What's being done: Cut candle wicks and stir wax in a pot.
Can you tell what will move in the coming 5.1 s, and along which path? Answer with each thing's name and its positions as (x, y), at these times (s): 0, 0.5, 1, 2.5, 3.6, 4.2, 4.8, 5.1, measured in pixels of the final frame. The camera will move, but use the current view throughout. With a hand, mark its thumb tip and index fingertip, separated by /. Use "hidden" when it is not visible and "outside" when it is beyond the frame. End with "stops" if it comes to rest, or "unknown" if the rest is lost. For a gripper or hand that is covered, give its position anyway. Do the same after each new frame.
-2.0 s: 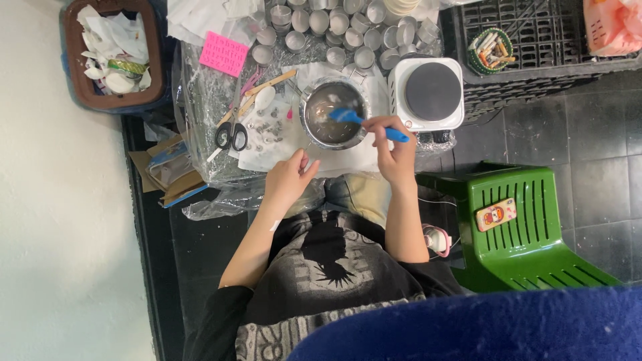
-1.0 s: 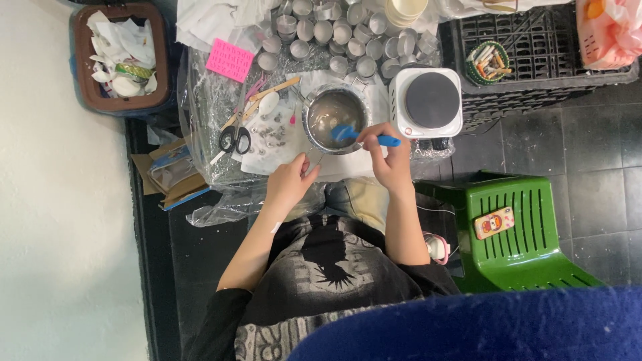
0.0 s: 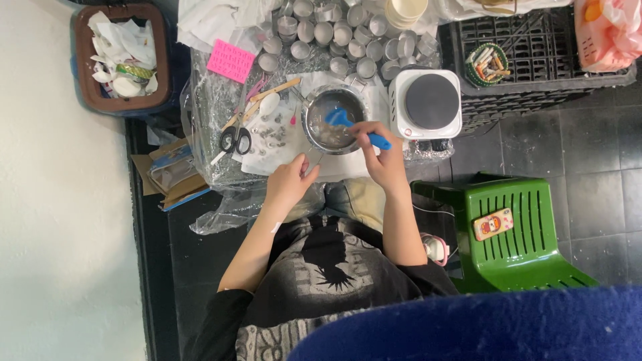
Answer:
blue silicone spatula: (358, 129) (356, 131) (360, 135) (371, 130) (373, 135) (367, 134) (370, 128) (374, 134)
right hand: (361, 133)/(360, 134) (359, 131)/(356, 133) (367, 131)/(362, 137) (375, 127)/(369, 133) (382, 128)/(374, 134) (377, 130)/(371, 134) (377, 126)/(371, 129) (382, 127)/(376, 135)

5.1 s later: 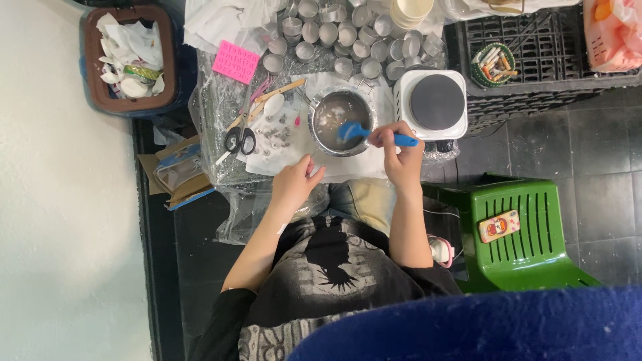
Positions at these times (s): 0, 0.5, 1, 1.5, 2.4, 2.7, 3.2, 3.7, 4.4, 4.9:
blue silicone spatula: (377, 135) (376, 133) (374, 129) (391, 137) (373, 135) (389, 128) (364, 149) (371, 140) (369, 148) (370, 140)
left hand: (324, 170)/(309, 172) (324, 170)/(309, 172) (324, 169)/(308, 172) (325, 170)/(309, 172) (325, 170)/(309, 173) (325, 170)/(309, 173) (326, 172)/(309, 175) (317, 167)/(309, 145) (321, 169)/(313, 149) (321, 168)/(313, 150)
right hand: (386, 129)/(380, 136) (384, 126)/(378, 132) (379, 128)/(377, 130) (402, 132)/(403, 131) (384, 139)/(390, 132) (402, 138)/(410, 130) (367, 155)/(378, 150) (376, 142)/(383, 142) (374, 143)/(379, 144) (373, 139)/(380, 138)

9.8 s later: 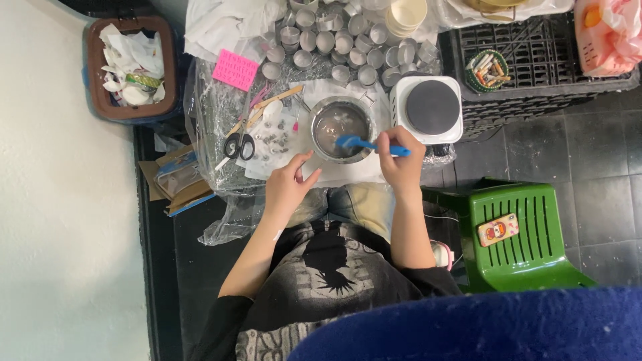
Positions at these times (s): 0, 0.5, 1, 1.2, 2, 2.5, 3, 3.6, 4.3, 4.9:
blue silicone spatula: (373, 145) (381, 137) (371, 144) (378, 135) (377, 136) (389, 146) (384, 151) (393, 138) (399, 147) (380, 145)
left hand: (319, 173)/(311, 155) (312, 170)/(304, 152) (316, 172)/(309, 161) (316, 172)/(308, 161) (315, 171)/(306, 162) (322, 178)/(313, 171) (331, 184)/(323, 175) (327, 181)/(317, 174) stops
right hand: (381, 134)/(381, 140) (390, 132)/(398, 128) (389, 140)/(391, 140) (392, 143)/(396, 139) (393, 153)/(397, 148) (403, 172)/(409, 169) (395, 151)/(396, 152) (415, 147)/(416, 146) (419, 168)/(422, 163) (405, 140)/(400, 143)

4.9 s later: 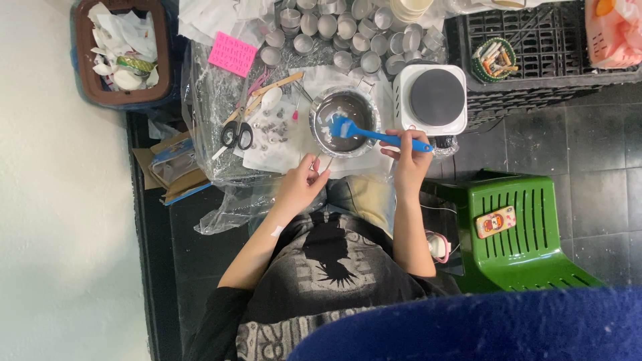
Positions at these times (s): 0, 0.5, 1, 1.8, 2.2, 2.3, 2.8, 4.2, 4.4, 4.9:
blue silicone spatula: (381, 136) (396, 136) (388, 151) (381, 143) (397, 132) (397, 136) (405, 148) (387, 144) (380, 161) (372, 156)
right hand: (407, 132)/(402, 135) (421, 152)/(425, 146) (402, 181)/(407, 171) (406, 136)/(403, 141) (424, 142)/(423, 142) (421, 151)/(424, 149) (424, 178)/(432, 169) (402, 148)/(403, 147) (392, 167)/(394, 169) (384, 154)/(384, 155)

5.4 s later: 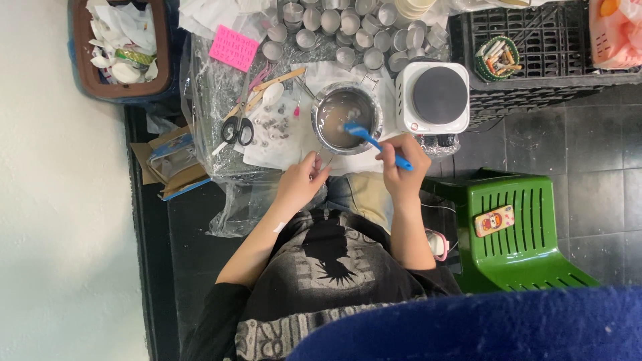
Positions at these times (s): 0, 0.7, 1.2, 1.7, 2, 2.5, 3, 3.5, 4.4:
blue silicone spatula: (377, 145) (364, 146) (369, 152) (363, 147) (371, 148) (367, 150) (361, 137) (366, 135) (361, 147)
right hand: (386, 142)/(386, 146) (372, 145)/(372, 145) (375, 148)/(378, 153) (368, 145)/(371, 147) (376, 140)/(378, 146) (376, 139)/(374, 147) (365, 136)/(368, 140) (372, 130)/(376, 136) (364, 141)/(369, 144)

